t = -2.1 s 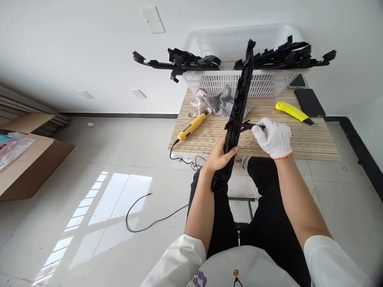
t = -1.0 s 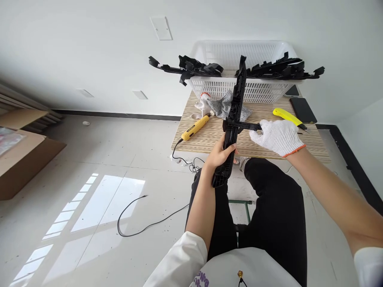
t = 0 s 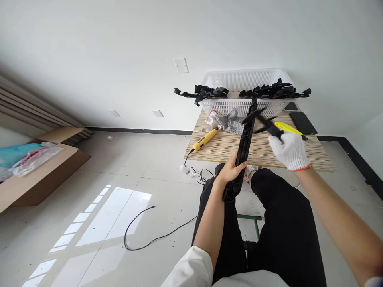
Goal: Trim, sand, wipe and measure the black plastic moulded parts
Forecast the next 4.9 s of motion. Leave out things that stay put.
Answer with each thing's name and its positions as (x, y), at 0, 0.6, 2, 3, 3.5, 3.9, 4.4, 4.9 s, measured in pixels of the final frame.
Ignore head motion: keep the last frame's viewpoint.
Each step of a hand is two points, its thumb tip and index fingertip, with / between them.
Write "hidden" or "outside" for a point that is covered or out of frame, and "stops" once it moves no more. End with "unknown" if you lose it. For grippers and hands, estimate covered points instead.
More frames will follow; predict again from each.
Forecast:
long black plastic moulded part: (245, 143) (248, 140) (244, 120) (244, 120) (243, 113) (243, 107) (242, 112) (242, 117)
black caliper: (275, 130) (248, 144) (265, 134) (264, 136) (265, 132) (264, 128) (263, 134) (264, 141)
left hand: (249, 162)/(246, 158) (256, 171)/(252, 152) (242, 160)/(242, 153) (241, 159)/(239, 156) (240, 154)/(237, 144) (240, 150)/(237, 139) (239, 155)/(236, 143) (239, 161)/(237, 149)
right hand: (264, 138)/(268, 146) (241, 146)/(248, 150) (263, 138)/(271, 134) (265, 138)/(273, 138) (262, 135)/(273, 135) (258, 132)/(270, 132) (255, 137)/(272, 138) (262, 143)/(272, 142)

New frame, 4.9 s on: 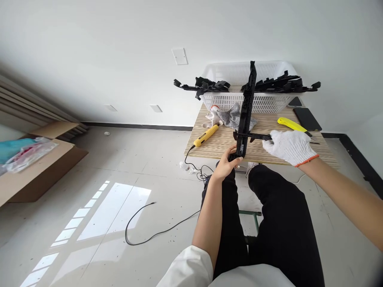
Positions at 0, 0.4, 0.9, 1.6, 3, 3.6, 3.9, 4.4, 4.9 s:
long black plastic moulded part: (246, 112) (244, 111) (244, 111) (246, 109) (243, 108) (239, 108) (239, 109) (246, 110) (248, 109)
black caliper: (268, 137) (269, 138) (268, 137) (267, 137) (262, 145) (262, 141) (263, 138) (263, 140) (266, 140)
left hand: (242, 158)/(240, 145) (242, 157)/(239, 145) (242, 157)/(238, 144) (242, 154)/(239, 145) (242, 150)/(233, 140) (241, 151)/(234, 143) (241, 151)/(234, 143) (244, 152)/(236, 143) (243, 152)/(232, 142)
right hand: (266, 139)/(276, 139) (264, 140)/(278, 140) (260, 140)/(276, 142) (261, 139)/(273, 143) (258, 144)/(266, 150) (256, 143)/(269, 143) (259, 139)/(270, 141) (259, 142)/(270, 144) (264, 141)/(272, 143)

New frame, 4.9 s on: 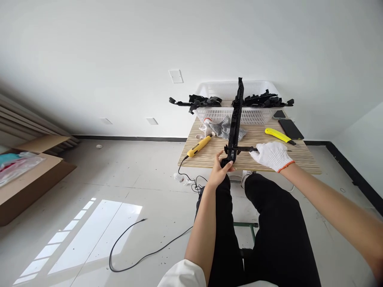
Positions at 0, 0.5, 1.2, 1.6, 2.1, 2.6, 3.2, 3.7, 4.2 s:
long black plastic moulded part: (236, 121) (235, 121) (234, 122) (233, 122) (235, 121) (233, 121) (234, 121) (230, 119) (223, 122)
black caliper: (254, 149) (254, 151) (255, 151) (257, 152) (255, 151) (255, 152) (260, 142) (262, 140) (262, 140)
left hand: (233, 160)/(224, 151) (233, 160)/(225, 152) (233, 161)/(224, 152) (233, 160)/(225, 152) (232, 161)/(224, 152) (232, 161)/(224, 152) (233, 160)/(224, 152) (227, 154)/(226, 158) (229, 156)/(229, 159)
right hand: (252, 150)/(261, 152) (247, 153)/(261, 155) (252, 152)/(261, 154) (249, 153)/(260, 154) (250, 153)/(259, 155) (254, 152)/(262, 155) (261, 148)/(259, 141) (272, 135)/(268, 131) (273, 134)/(275, 129)

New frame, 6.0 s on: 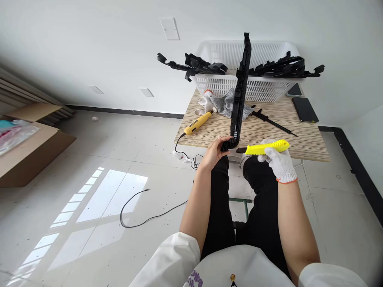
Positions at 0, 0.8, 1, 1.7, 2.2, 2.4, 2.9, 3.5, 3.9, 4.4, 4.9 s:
long black plastic moulded part: (239, 96) (239, 114) (236, 109) (231, 89) (230, 86) (236, 86) (230, 97) (229, 104) (229, 108) (220, 114) (222, 115)
yellow utility knife: (263, 148) (287, 145) (289, 147) (266, 128) (257, 126) (256, 127) (259, 129) (258, 138) (257, 137) (256, 137) (254, 140)
left hand: (224, 136)/(231, 139) (245, 144)/(241, 146) (241, 126)/(237, 131) (236, 115)/(235, 106) (234, 106)/(233, 108) (233, 110)/(232, 109) (230, 117)/(230, 117) (231, 116)/(230, 123) (235, 122)/(230, 118) (224, 110)/(224, 121) (228, 111)/(227, 121)
right hand: (265, 145)/(266, 142) (297, 145)/(278, 140) (302, 153)/(286, 153) (263, 140)/(265, 132) (255, 130)/(258, 130) (254, 131)/(257, 130) (255, 138)/(260, 140) (255, 146)/(256, 142) (254, 143)/(256, 140) (254, 144)/(254, 140) (252, 146)/(251, 142)

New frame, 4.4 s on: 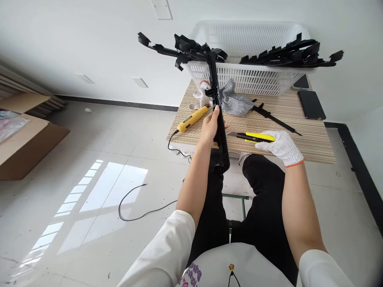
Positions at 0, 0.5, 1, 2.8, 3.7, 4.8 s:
long black plastic moulded part: (217, 109) (219, 111) (225, 121) (241, 134) (244, 136) (249, 132)
yellow utility knife: (257, 137) (254, 140) (261, 138) (279, 127) (269, 120) (274, 112)
left hand: (221, 105)/(222, 117) (226, 107)/(224, 117) (236, 112)/(231, 119) (240, 87)/(235, 85) (253, 79)/(247, 84) (254, 63)/(255, 64)
right hand: (254, 144)/(255, 139) (251, 147)/(250, 141) (258, 146)/(258, 141) (276, 133)/(275, 133) (268, 125)/(270, 125) (274, 116)/(275, 119)

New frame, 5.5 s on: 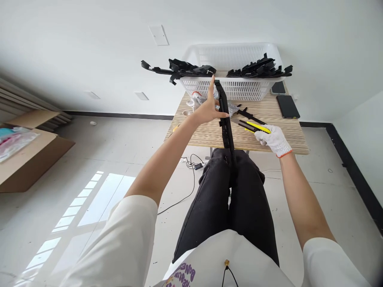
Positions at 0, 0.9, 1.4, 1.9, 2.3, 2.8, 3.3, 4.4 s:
yellow utility knife: (256, 128) (252, 146) (262, 133) (254, 136) (254, 139) (255, 142) (255, 139) (261, 135)
left hand: (226, 111)/(217, 81) (230, 138)/(223, 109) (228, 131)/(218, 112) (233, 147)/(225, 130) (234, 159)/(222, 133) (236, 159)/(221, 133) (235, 162)/(220, 138) (226, 150)/(217, 139)
right hand: (252, 136)/(252, 133) (252, 150)/(251, 144) (260, 142)/(261, 136) (253, 143)/(254, 137) (253, 145)/(254, 139) (255, 146)/(255, 140) (254, 146)/(254, 140) (260, 141)/(262, 136)

